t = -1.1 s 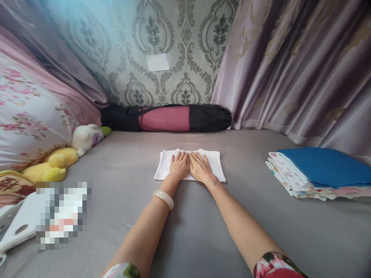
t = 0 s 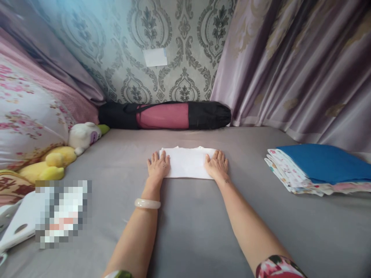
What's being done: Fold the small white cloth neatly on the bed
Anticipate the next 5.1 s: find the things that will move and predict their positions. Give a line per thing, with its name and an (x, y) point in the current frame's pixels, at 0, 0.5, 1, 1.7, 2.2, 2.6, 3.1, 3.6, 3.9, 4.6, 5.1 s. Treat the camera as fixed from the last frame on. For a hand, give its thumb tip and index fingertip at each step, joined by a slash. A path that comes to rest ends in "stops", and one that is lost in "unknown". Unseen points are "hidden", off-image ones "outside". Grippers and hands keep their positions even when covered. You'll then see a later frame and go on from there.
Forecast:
left hand: (168, 157)/(164, 152) (186, 158)/(185, 150) (186, 158)/(184, 151) (178, 156)/(172, 150) (175, 156)/(169, 151) (171, 157)/(166, 152) (163, 163)/(162, 156) (161, 167)/(162, 159) stops
right hand: (208, 156)/(217, 151) (191, 159)/(189, 150) (192, 160)/(190, 151) (199, 157)/(201, 149) (200, 157)/(204, 150) (206, 156)/(211, 150) (208, 157)/(211, 150) (205, 158)/(210, 152) (195, 158)/(197, 151) (183, 158)/(185, 151) (180, 158)/(184, 151)

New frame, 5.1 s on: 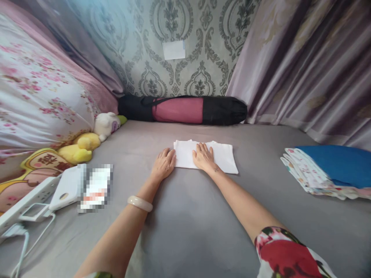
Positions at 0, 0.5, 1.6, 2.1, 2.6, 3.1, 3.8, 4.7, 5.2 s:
left hand: (174, 156)/(175, 151) (174, 156)/(174, 152) (167, 154)/(170, 150) (166, 154)/(169, 149) (169, 154)/(171, 149) (179, 161)/(182, 155) stops
right hand: (194, 151)/(196, 145) (186, 151)/(189, 144) (175, 149)/(177, 142) (172, 152)/(174, 144) (174, 153)/(175, 145) unknown

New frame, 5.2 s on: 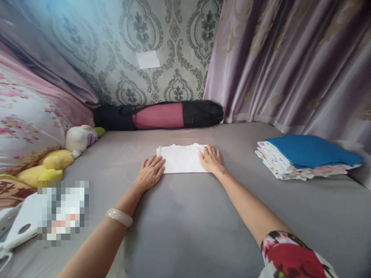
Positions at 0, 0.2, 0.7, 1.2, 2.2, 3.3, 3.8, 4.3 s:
small white cloth: (186, 158) (186, 158) (187, 159) (188, 158) (186, 138) (186, 167) stops
left hand: (163, 167)/(165, 161) (166, 163)/(168, 163) (167, 149)/(168, 148) (166, 149)/(168, 148) (155, 131)/(159, 129) (153, 182)/(164, 178) (177, 164)/(181, 158) (183, 162)/(184, 156)
right hand: (201, 153)/(205, 147) (202, 152)/(204, 148) (206, 146)/(204, 145) (206, 146)/(205, 146) (212, 129)/(207, 127) (223, 178)/(212, 177) (192, 163)/(187, 157) (186, 163)/(184, 155)

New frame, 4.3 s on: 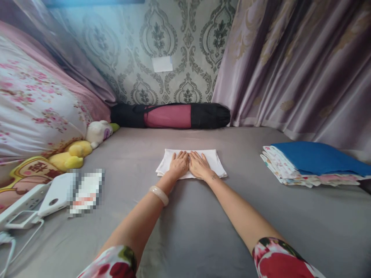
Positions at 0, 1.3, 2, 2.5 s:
left hand: (188, 160)/(189, 155) (184, 158)/(180, 153) (179, 157)/(176, 153) (177, 157)/(173, 152)
right hand: (191, 161)/(190, 154) (198, 159)/(198, 152) (201, 159)/(202, 153) (205, 158)/(207, 152)

